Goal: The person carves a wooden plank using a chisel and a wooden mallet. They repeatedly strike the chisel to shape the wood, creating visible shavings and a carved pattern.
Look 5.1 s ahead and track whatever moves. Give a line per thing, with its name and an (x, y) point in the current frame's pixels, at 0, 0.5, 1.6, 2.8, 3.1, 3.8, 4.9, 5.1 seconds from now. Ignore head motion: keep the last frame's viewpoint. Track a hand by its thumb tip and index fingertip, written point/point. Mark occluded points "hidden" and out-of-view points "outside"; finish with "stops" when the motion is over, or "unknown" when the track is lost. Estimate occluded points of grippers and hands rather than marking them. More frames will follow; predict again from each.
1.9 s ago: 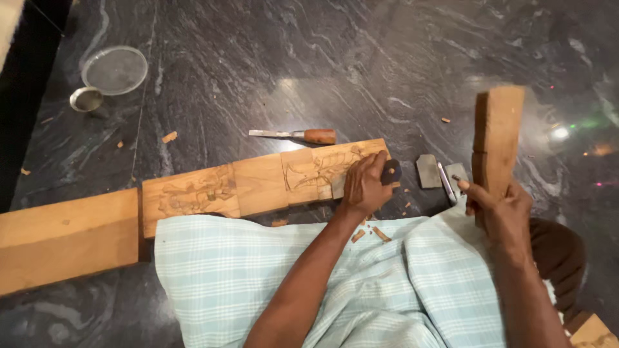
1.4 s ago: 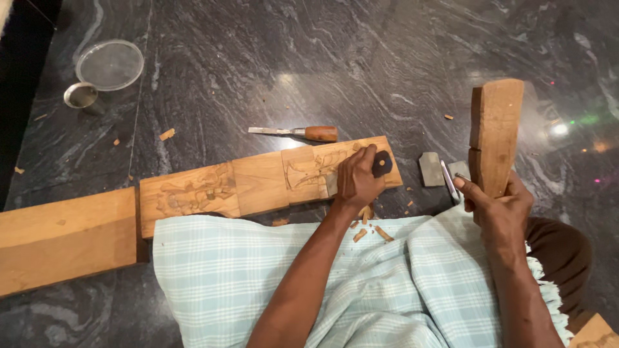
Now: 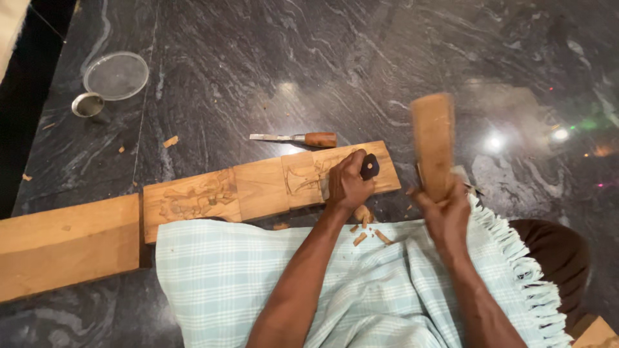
wooden block mallet: (435, 155) (510, 143) (402, 161) (505, 151) (489, 149) (470, 154) (512, 113) (399, 127)
wide flat dark steel chisel blade: (352, 176) (349, 172) (347, 172) (362, 186) (326, 153) (354, 174) (332, 163) (332, 164)
left hand: (372, 169)/(369, 158) (366, 162)/(364, 154) (366, 166)/(363, 158) (384, 180)/(379, 173) (342, 141)/(340, 139) (372, 162)/(370, 155) (341, 156)/(342, 146) (340, 158)/(339, 151)
right hand: (414, 191)/(435, 176) (454, 171)/(485, 166) (404, 194)/(423, 176) (458, 174)/(476, 177) (445, 177)/(459, 179) (435, 180)/(447, 183) (440, 166)/(479, 158) (392, 173)/(410, 157)

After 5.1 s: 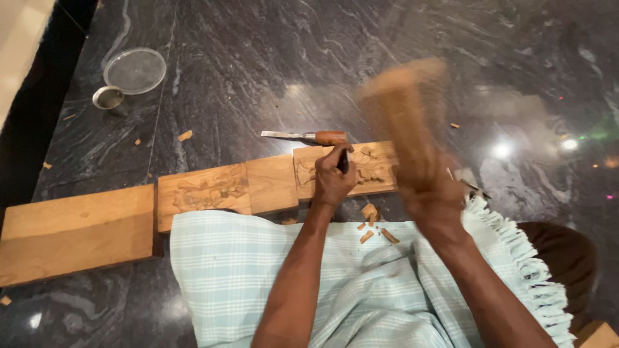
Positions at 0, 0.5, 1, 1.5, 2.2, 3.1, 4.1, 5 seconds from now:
wooden block mallet: (410, 130) (414, 158) (389, 155) (517, 142) (489, 185) (516, 173) (429, 185) (440, 183)
wide flat dark steel chisel blade: (342, 165) (286, 158) (287, 161) (374, 183) (374, 189) (375, 188) (374, 188) (352, 177)
left hand: (350, 160)/(350, 153) (264, 140)/(269, 133) (273, 138)/(278, 132) (388, 175)/(386, 155) (398, 188)/(396, 165) (394, 184)/(392, 175) (391, 188)/(390, 175) (377, 175)/(372, 142)
right hand: (402, 175)/(420, 159) (403, 195)/(423, 180) (387, 188)/(404, 172) (468, 176)/(482, 170) (463, 198)/(468, 199) (459, 198)/(480, 192) (428, 218)/(446, 189) (421, 214)/(435, 188)

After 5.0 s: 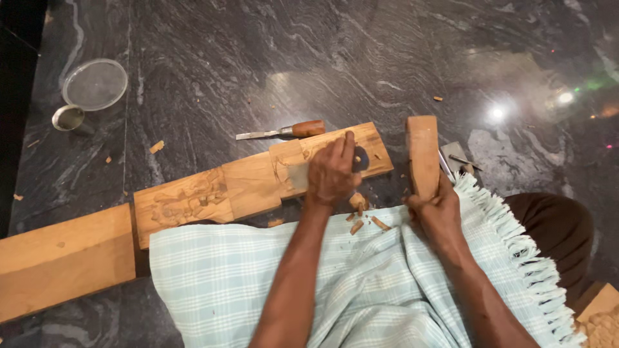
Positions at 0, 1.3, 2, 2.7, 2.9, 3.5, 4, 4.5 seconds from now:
wooden block mallet: (424, 162) (453, 154) (403, 163) (446, 151) (461, 141) (445, 145) (413, 156) (402, 160)
wide flat dark steel chisel blade: (330, 168) (352, 175) (350, 173) (347, 173) (343, 175) (343, 172) (340, 170) (265, 130)
left hand: (356, 162)/(346, 128) (376, 167)/(373, 144) (375, 167)/(372, 150) (369, 165)/(365, 155) (366, 163)/(362, 154) (362, 165)/(360, 154) (356, 167)/(356, 148) (296, 123)/(289, 119)
right hand: (407, 199)/(420, 168) (425, 186)/(440, 168) (408, 199)/(437, 157) (437, 186)/(471, 157) (432, 182)/(466, 151) (425, 185)/(467, 154) (395, 207)/(418, 157) (390, 200)/(400, 162)

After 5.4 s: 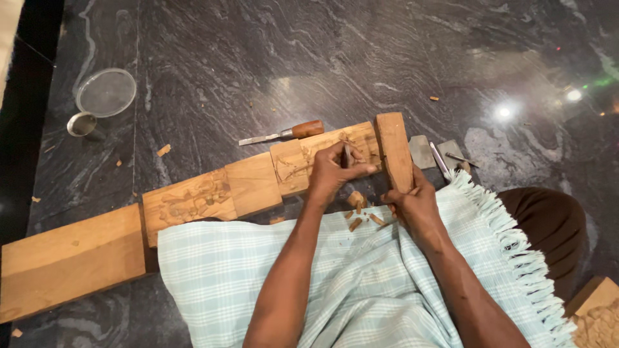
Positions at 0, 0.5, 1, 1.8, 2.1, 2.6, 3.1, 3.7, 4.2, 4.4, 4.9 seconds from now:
wooden block mallet: (396, 158) (392, 159) (391, 159) (416, 158) (404, 160) (401, 159) (414, 134) (359, 161) (394, 149) stops
wide flat dark steel chisel blade: (346, 158) (306, 148) (325, 152) (316, 149) (308, 151) (312, 151) (317, 162) (317, 172) (304, 158) (311, 156) (311, 155)
left hand: (368, 167)/(357, 156) (332, 149)/(323, 143) (345, 155)/(335, 150) (344, 147)/(335, 145) (332, 149)/(322, 146) (336, 150)/(325, 148) (341, 165)/(328, 163) (329, 174)/(321, 168) (326, 150)/(317, 149) (335, 156)/(321, 155) (337, 156)/(323, 156)
right hand: (385, 196)/(391, 164) (384, 198)/(389, 164) (384, 198)/(391, 162) (399, 187)/(407, 166) (391, 192)/(399, 165) (389, 193)/(397, 165) (403, 178)/(433, 130) (371, 203)/(383, 153) (389, 194)/(411, 150) stops

